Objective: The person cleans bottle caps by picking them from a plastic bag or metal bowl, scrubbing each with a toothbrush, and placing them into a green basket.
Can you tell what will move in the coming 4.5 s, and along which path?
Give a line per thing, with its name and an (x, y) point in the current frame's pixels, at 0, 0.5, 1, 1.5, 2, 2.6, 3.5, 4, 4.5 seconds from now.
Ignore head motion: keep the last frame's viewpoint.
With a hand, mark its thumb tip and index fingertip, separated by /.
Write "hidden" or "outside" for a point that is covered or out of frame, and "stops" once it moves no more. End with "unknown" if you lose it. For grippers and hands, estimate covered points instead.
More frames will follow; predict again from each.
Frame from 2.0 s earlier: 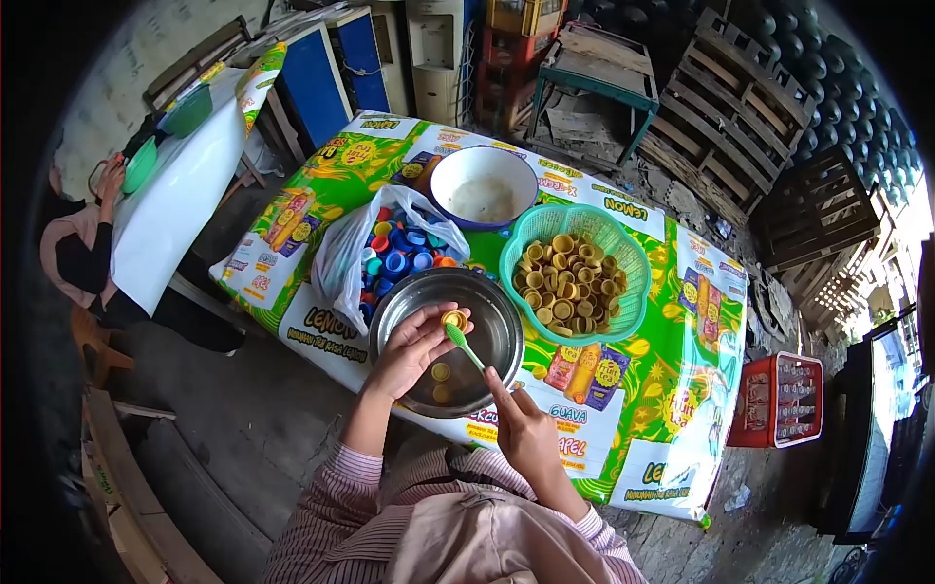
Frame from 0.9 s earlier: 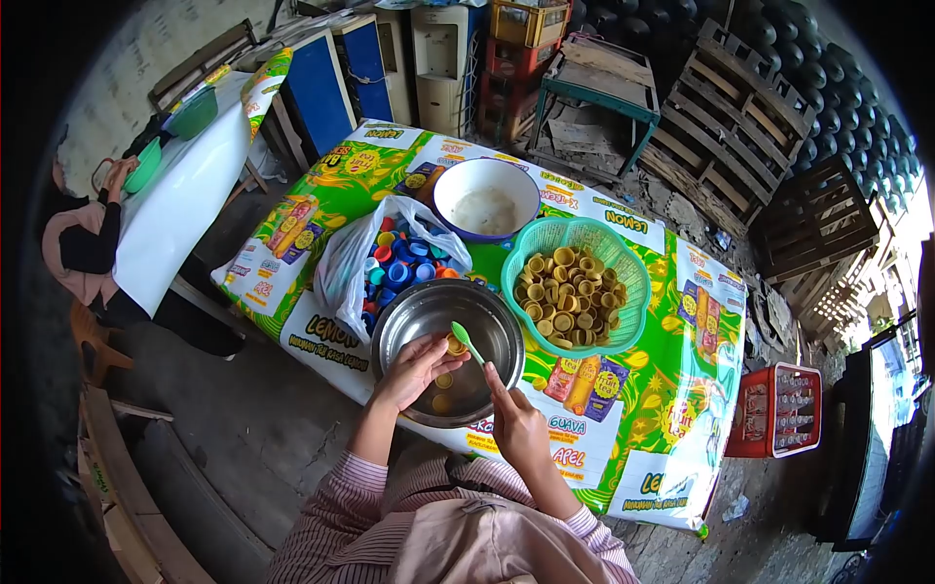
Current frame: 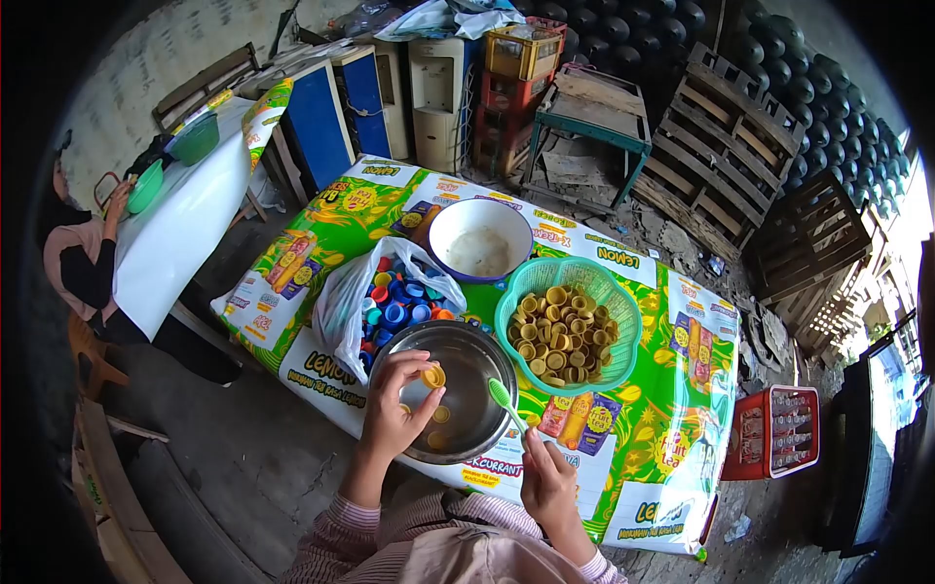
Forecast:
green and white toothbrush: (517, 419) (510, 414) (526, 430) (524, 429) (523, 429) (509, 424) (482, 412) stops
gold bottle cap: (434, 377) (437, 405) (512, 363) hidden hidden hidden hidden hidden hidden
gold bottle cap: (440, 415) (440, 415) (442, 413) (444, 411) (443, 404) (436, 396) (450, 386) (450, 373) (450, 375)
left hand: (439, 389)/(430, 366) (441, 409)/(433, 402) (518, 376)/(521, 354) (452, 417)/(445, 397) (448, 413)/(444, 363) (443, 406)/(446, 382) (440, 390)/(456, 370) (447, 387)/(454, 359) (442, 383)/(453, 357)
right hand: (521, 455)/(524, 423) (510, 456)/(520, 423) (523, 471)/(539, 440) (516, 467)/(529, 437) (514, 468)/(528, 437) (509, 463)/(516, 432) (501, 450)/(491, 416) stops

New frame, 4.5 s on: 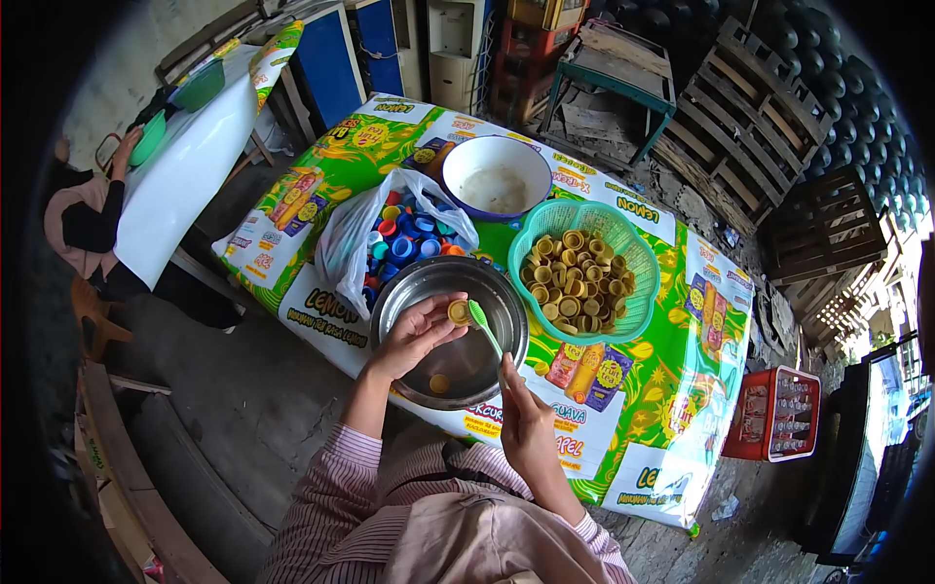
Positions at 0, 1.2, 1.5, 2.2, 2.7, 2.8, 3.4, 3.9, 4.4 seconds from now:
green and white toothbrush: (497, 347) (505, 356) (508, 357) (527, 358) (518, 369) (519, 371) (513, 373) (530, 391) (537, 389)
gold bottle cap: (459, 312) (445, 327) (448, 333) (453, 312) (450, 323) (452, 324) (457, 329) (514, 300) hidden
left hand: (450, 320)/(463, 293) (450, 338)/(446, 319) (443, 346)/(456, 319) (439, 318)/(459, 297) (429, 332)/(462, 302) (430, 332)/(464, 302) (460, 345)/(458, 328) (519, 305)/(517, 296) (471, 296)/(473, 280)
right hand: (503, 399)/(508, 356) (523, 395)/(516, 363) (522, 395)/(516, 360) (531, 400)/(536, 364) (517, 409)/(526, 373) (522, 415)/(529, 375) (521, 414)/(529, 378) (531, 428)/(543, 396) (538, 427)/(548, 395)

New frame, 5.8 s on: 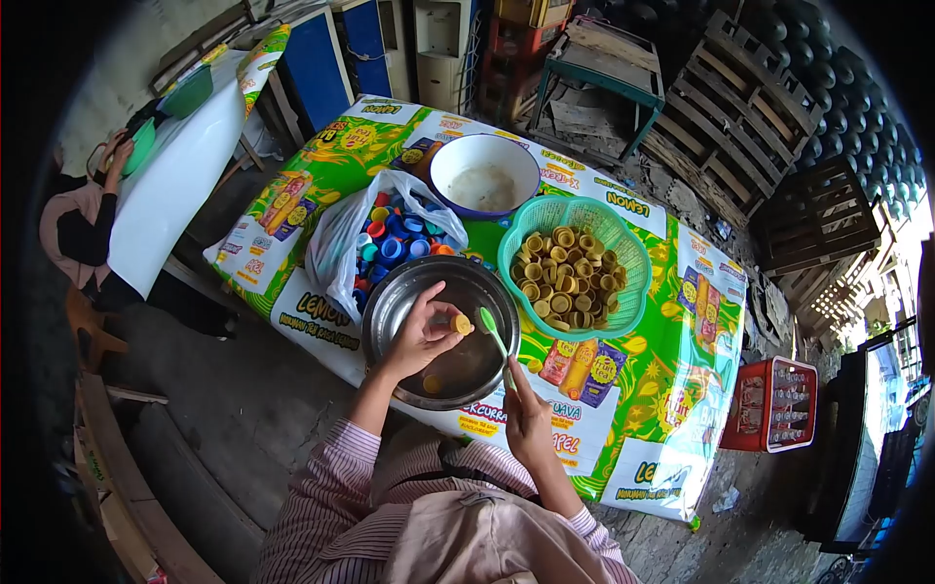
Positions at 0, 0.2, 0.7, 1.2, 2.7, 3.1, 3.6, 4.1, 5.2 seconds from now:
green and white toothbrush: (503, 350) (494, 345) (487, 348) (486, 351) (489, 343) (480, 347) (469, 349) (465, 350) (464, 340)
gold bottle cap: (462, 324) (451, 328) (446, 333) (442, 328) (443, 318) (450, 320) (440, 319) (444, 318) (434, 315)
left hand: (459, 338)/(444, 284) (446, 341)/(440, 293) (442, 341)/(446, 323) (450, 342)/(434, 287) (439, 327)/(449, 303) (445, 329)/(458, 308) (423, 310)/(451, 313) (429, 307)/(452, 318) (419, 302)/(443, 314)
right hand: (511, 397)/(513, 356) (502, 391)/(504, 350) (495, 394)/(496, 354) (495, 392)/(496, 357) (498, 386)/(498, 349) (492, 389)/(488, 353) (485, 393)/(476, 358) (488, 391)/(479, 356) (478, 382)/(470, 349)

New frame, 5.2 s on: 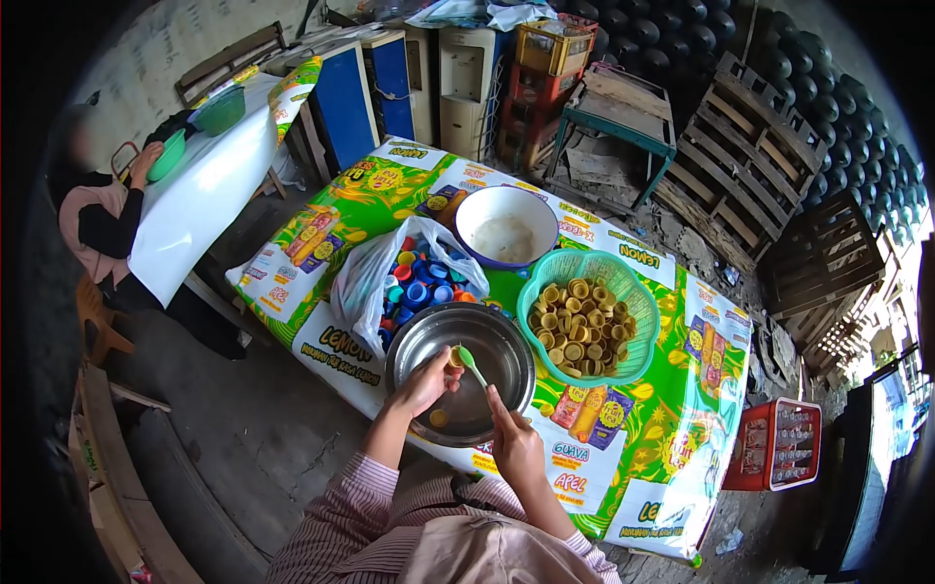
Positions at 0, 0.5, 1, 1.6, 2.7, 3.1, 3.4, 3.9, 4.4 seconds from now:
green and white toothbrush: (484, 383) (506, 403) (510, 409) (552, 417) (528, 417) (528, 415) (528, 415) (525, 415) (535, 400)
gold bottle cap: (457, 358) (443, 383) (444, 379) (574, 344) hidden hidden hidden hidden hidden
gold bottle cap: (438, 419) (438, 419) (438, 419) (438, 419) (456, 391) (463, 381) (464, 381) (468, 379) (459, 354)
left hand: (443, 345)/(464, 357) (447, 384)/(438, 376) (444, 382)/(441, 367) (573, 354)/(579, 330) (442, 422)/(439, 403) (461, 392)/(475, 356) (460, 392)/(474, 354) (467, 392)/(473, 358) (461, 367)/(467, 346)
right hand: (495, 422)/(490, 391) (520, 440)/(517, 406) (522, 447)/(526, 408) (548, 456)/(565, 423) (529, 452)/(536, 421) (529, 449)/(536, 419) (528, 451)/(536, 421) (524, 452)/(530, 422) (537, 440)/(544, 408)

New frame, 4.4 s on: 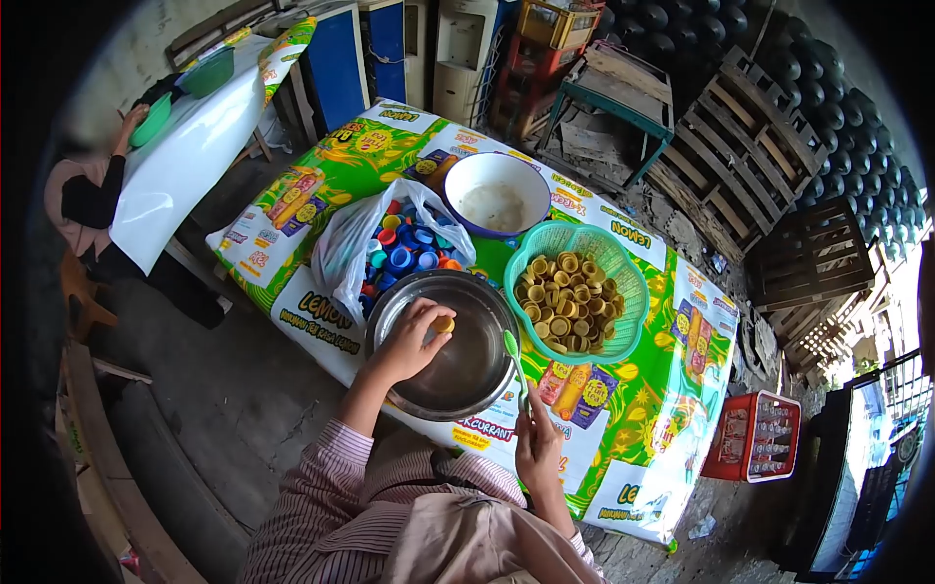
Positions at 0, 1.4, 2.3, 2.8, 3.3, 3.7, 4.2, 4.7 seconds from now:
green and white toothbrush: (520, 375) (470, 358) (468, 357) (470, 365) (468, 358) (495, 366) (514, 366) (496, 371)
gold bottle cap: (443, 324) (453, 321) (439, 327) (441, 338) (446, 341) (431, 323) (441, 333) (466, 332)
left hand: (445, 337)/(451, 316) (448, 336)/(458, 311) (427, 310)/(451, 330) (435, 317)/(451, 345) (436, 318)/(459, 350) (438, 328)/(432, 314) (446, 345)/(447, 324) (449, 327)/(474, 315)
right hand: (521, 417)/(529, 384) (474, 402)/(474, 368) (478, 402)/(479, 365) (483, 415)/(480, 373) (481, 405)/(479, 369) (503, 405)/(506, 370) (523, 408)/(523, 376) (508, 420)/(511, 381)

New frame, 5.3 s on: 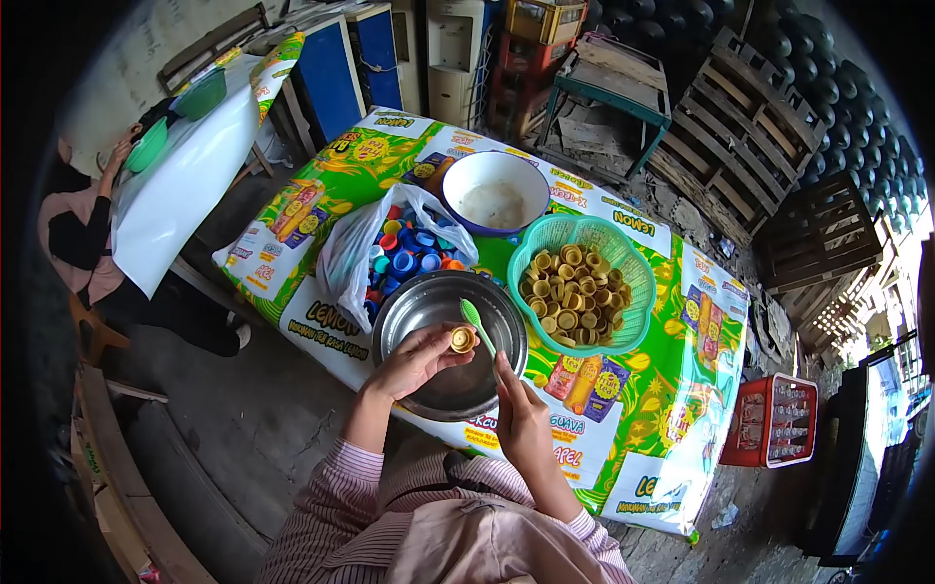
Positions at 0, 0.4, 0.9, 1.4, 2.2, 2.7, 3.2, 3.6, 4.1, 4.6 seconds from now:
green and white toothbrush: (486, 340) (496, 343) (501, 384) (496, 341) (567, 259) (458, 198) (459, 158) (491, 180) (421, 198) (412, 180)
gold bottle cap: (462, 339) (461, 342) (442, 353) (463, 361) hidden hidden hidden hidden hidden hidden
plastic bag of colorful caps: (393, 253) (393, 253) (393, 253) (393, 253) (393, 253) (394, 251) (409, 256) (414, 256) (389, 259) (389, 266)
left hand: (444, 330)/(471, 328) (445, 336)/(472, 329) (445, 363)/(449, 347) (461, 377)/(461, 312) (390, 316)/(393, 287) (383, 234)/(359, 194) (432, 204)/(442, 185) (424, 189)/(433, 199) (409, 185)/(411, 197) (407, 183)/(414, 201)
right hand: (498, 392)/(502, 354) (504, 394)/(507, 355) (512, 418)/(516, 387) (466, 374)/(478, 361) (530, 300)/(564, 273) (462, 229)/(473, 226) (438, 196)/(442, 198) (465, 206)/(470, 207) (412, 214)/(407, 204) (406, 207)/(413, 204)

